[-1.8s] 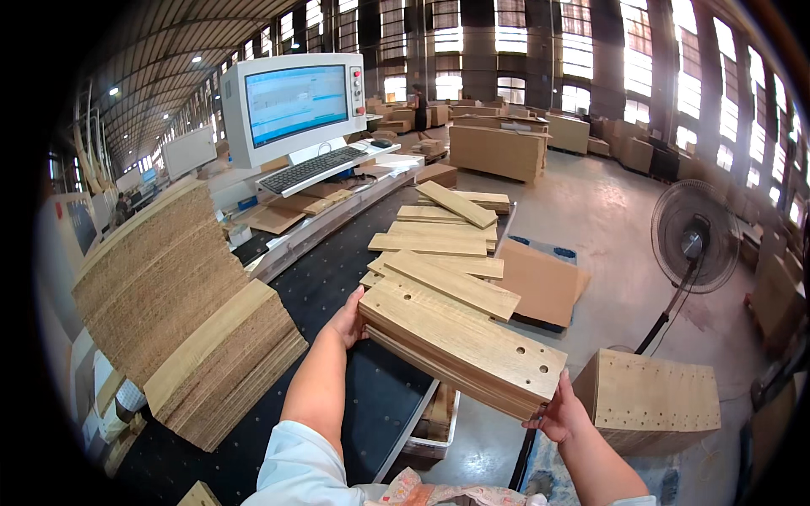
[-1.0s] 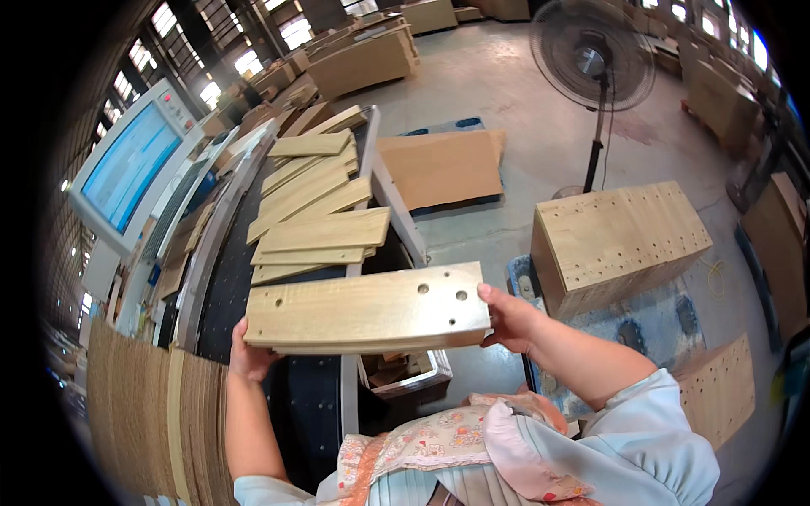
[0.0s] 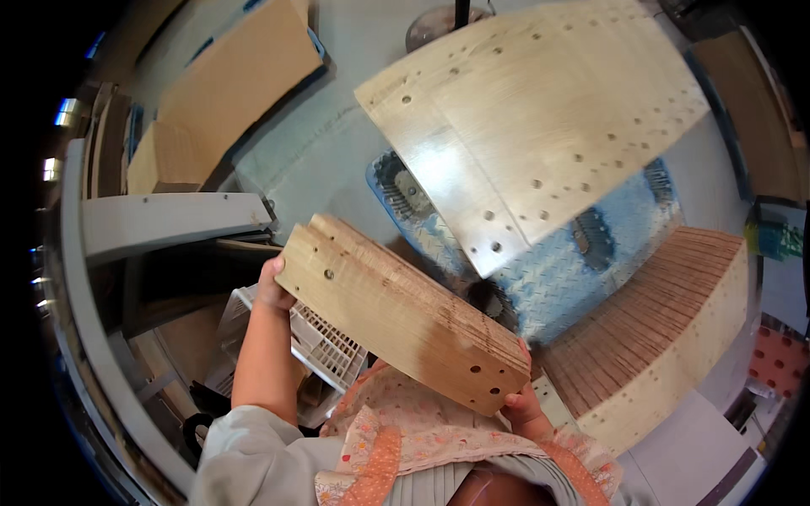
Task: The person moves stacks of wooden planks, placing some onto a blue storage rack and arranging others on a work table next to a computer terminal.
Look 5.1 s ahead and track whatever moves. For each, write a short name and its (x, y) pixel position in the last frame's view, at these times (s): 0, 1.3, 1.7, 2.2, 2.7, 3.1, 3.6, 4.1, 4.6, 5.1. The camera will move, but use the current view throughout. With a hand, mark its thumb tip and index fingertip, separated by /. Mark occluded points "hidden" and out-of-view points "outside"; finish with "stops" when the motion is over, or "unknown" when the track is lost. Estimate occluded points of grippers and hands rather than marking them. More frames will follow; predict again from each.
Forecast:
stack of drilled wooden planks: (402, 316) (414, 204) (468, 218) (451, 200) (451, 200) (433, 209) (412, 193) (405, 186) (406, 187) (433, 207)
left hand: (277, 261)/(308, 243) (368, 145)/(385, 146) (350, 150)/(370, 148) (390, 175)/(397, 185) (384, 177)/(399, 186) (378, 153)/(390, 157) (382, 158)/(393, 156) (375, 141)/(392, 148) (380, 140)/(397, 150) (382, 145)/(390, 151)
right hand: (509, 399)/(517, 338) (473, 280)/(472, 264) (483, 281)/(481, 264) (481, 279)/(481, 264) (479, 281)/(480, 264) (481, 280)/(473, 268) unknown

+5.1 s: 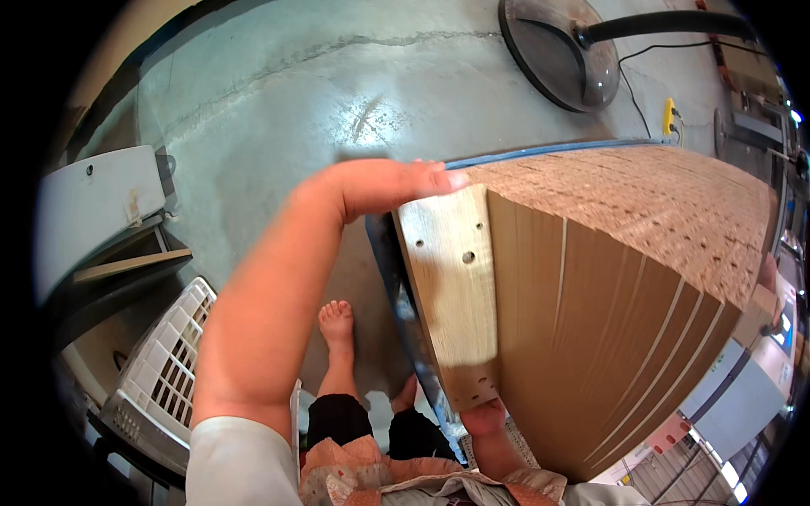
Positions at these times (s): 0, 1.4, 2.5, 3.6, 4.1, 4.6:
stack of drilled wooden planks: (453, 291) (453, 296) (436, 260) (585, 504) stops
left hand: (452, 195)/(430, 177) (395, 237)/(417, 224) (389, 260)/(421, 258) (620, 235)/(559, 169) (600, 190)/(553, 143) (557, 356)/(553, 289)
right hand: (496, 391)/(476, 368) (459, 456)/(461, 440) (579, 436)/(638, 378) (577, 417)/(650, 354) (555, 484)/(579, 458) (492, 477)/(488, 437)

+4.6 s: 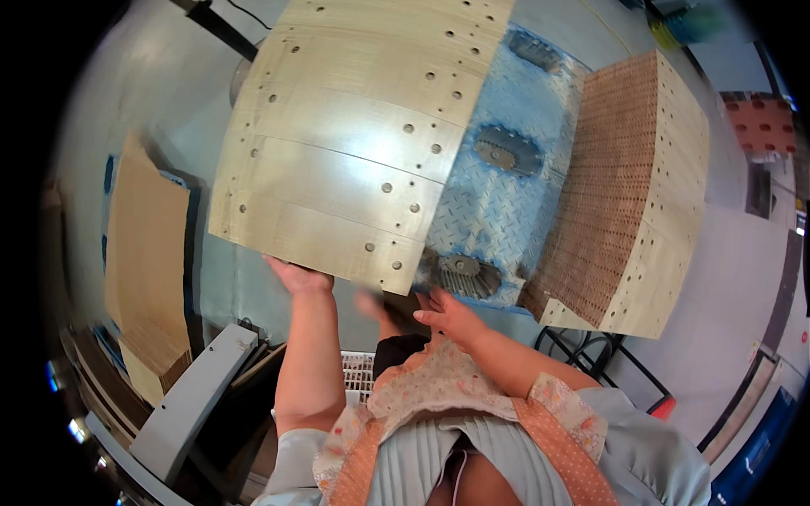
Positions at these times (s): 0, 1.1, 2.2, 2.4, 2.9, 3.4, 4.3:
left hand: (253, 256)/(279, 226) (381, 390)/(358, 366) outside outside outside outside outside
right hand: (416, 315)/(428, 289) (458, 360)/(448, 348) outside outside outside outside outside

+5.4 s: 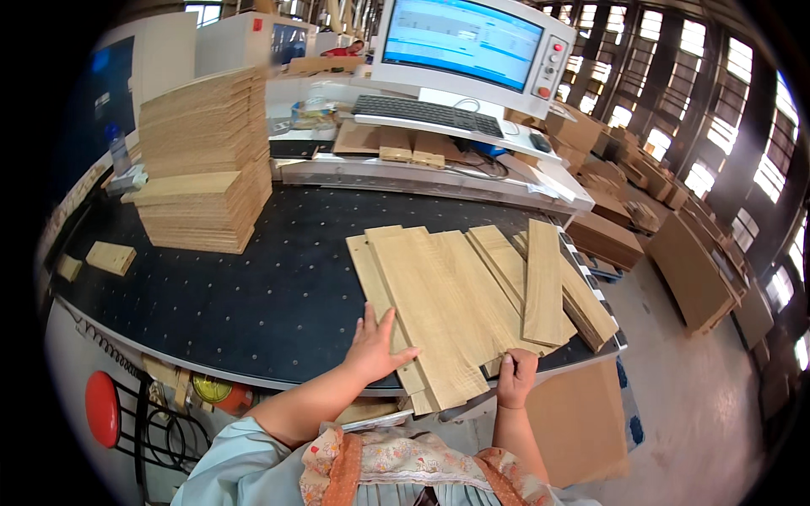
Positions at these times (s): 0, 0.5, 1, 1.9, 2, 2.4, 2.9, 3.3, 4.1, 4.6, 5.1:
red round stool: (104, 409) (104, 409) (104, 409) (104, 409) (104, 409) (104, 409) (104, 409) (110, 415) hidden hidden (67, 356)
small bunch of wooden planks: (390, 319) (392, 318) (404, 320) (396, 316) (380, 293) stops
light wooden plank: (423, 319) (419, 314) (425, 300) (404, 294) (385, 302) (385, 302) hidden hidden hidden hidden hidden
left hand: (417, 354)/(387, 310) (420, 351)/(391, 308) (418, 350)/(396, 309) (273, 363)/(270, 347) (229, 369)/(226, 357) (195, 443)/(196, 431) (170, 457)/(166, 453) (121, 457)/(129, 464) unknown
right hand: (507, 357)/(510, 355) (451, 372)/(465, 330) (487, 357)/(492, 325) (419, 366)/(426, 330) (374, 381)/(375, 344) (223, 379)/(209, 336) (173, 361)/(155, 328) (136, 345)/(121, 328) (142, 335)/(136, 323) (146, 350)/(146, 343) (125, 342)/(123, 319)

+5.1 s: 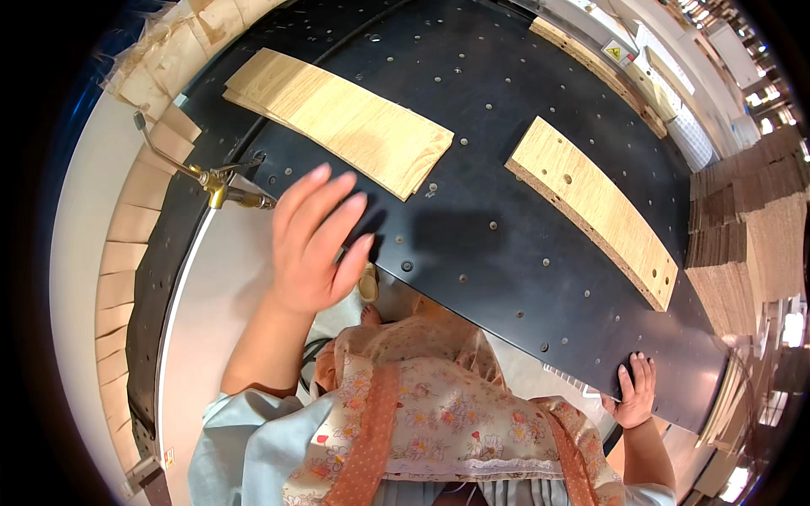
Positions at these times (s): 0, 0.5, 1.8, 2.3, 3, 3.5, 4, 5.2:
pair of plain wooden planks: (342, 121) (340, 120) (335, 114) (328, 115) (302, 78) (302, 78) (302, 78) (492, 25)
pair of drilled wooden planks: (600, 73) (600, 73) (600, 73) (600, 73) (593, 86) (597, 118) (610, 171) (597, 193)
left hand: (353, 237)/(350, 196) (359, 186)/(358, 155) (359, 191)/(364, 171) (380, 190)/(391, 163) (531, 35)/(516, 27) (619, 146)/(616, 100) (571, 149)/(593, 118) (494, 58)/(534, 39)
right hand: (606, 394)/(622, 368) (603, 393)/(621, 367) (598, 395)/(617, 369) (609, 389)/(630, 363) (626, 376)/(643, 371) (626, 374)/(642, 368) (632, 370)/(646, 365) (627, 385)/(640, 376)

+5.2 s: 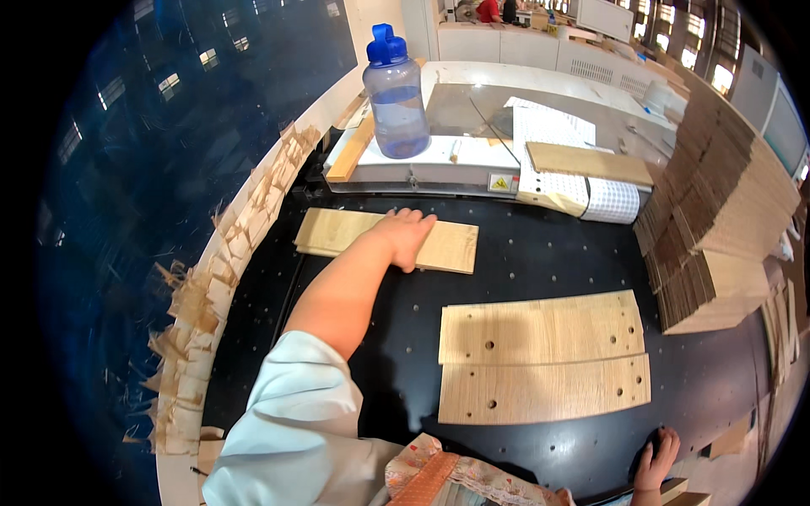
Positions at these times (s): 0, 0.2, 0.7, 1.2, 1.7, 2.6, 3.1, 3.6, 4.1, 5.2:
pair of plain wooden planks: (383, 240) (389, 213) (383, 201) (377, 201) (377, 200) (491, 346) stops
pair of drilled wooden planks: (544, 329) (544, 329) (544, 329) (544, 329) (544, 329) (561, 306) (565, 307) (556, 307) (560, 299) (549, 317)
left hand: (403, 265)/(427, 218) (409, 226)/(418, 197) (407, 192)/(393, 194) (394, 199)/(376, 204) (398, 194)/(382, 199) (518, 355)/(538, 319) (521, 357)/(542, 324) (517, 352)/(539, 324) (515, 343)/(534, 315) (521, 343)/(540, 316)
right hand: (652, 447)/(662, 432) (654, 448)/(664, 433) (655, 441)/(668, 427) (655, 446)/(666, 431) (650, 446)/(662, 434) (652, 432)/(659, 425) stops

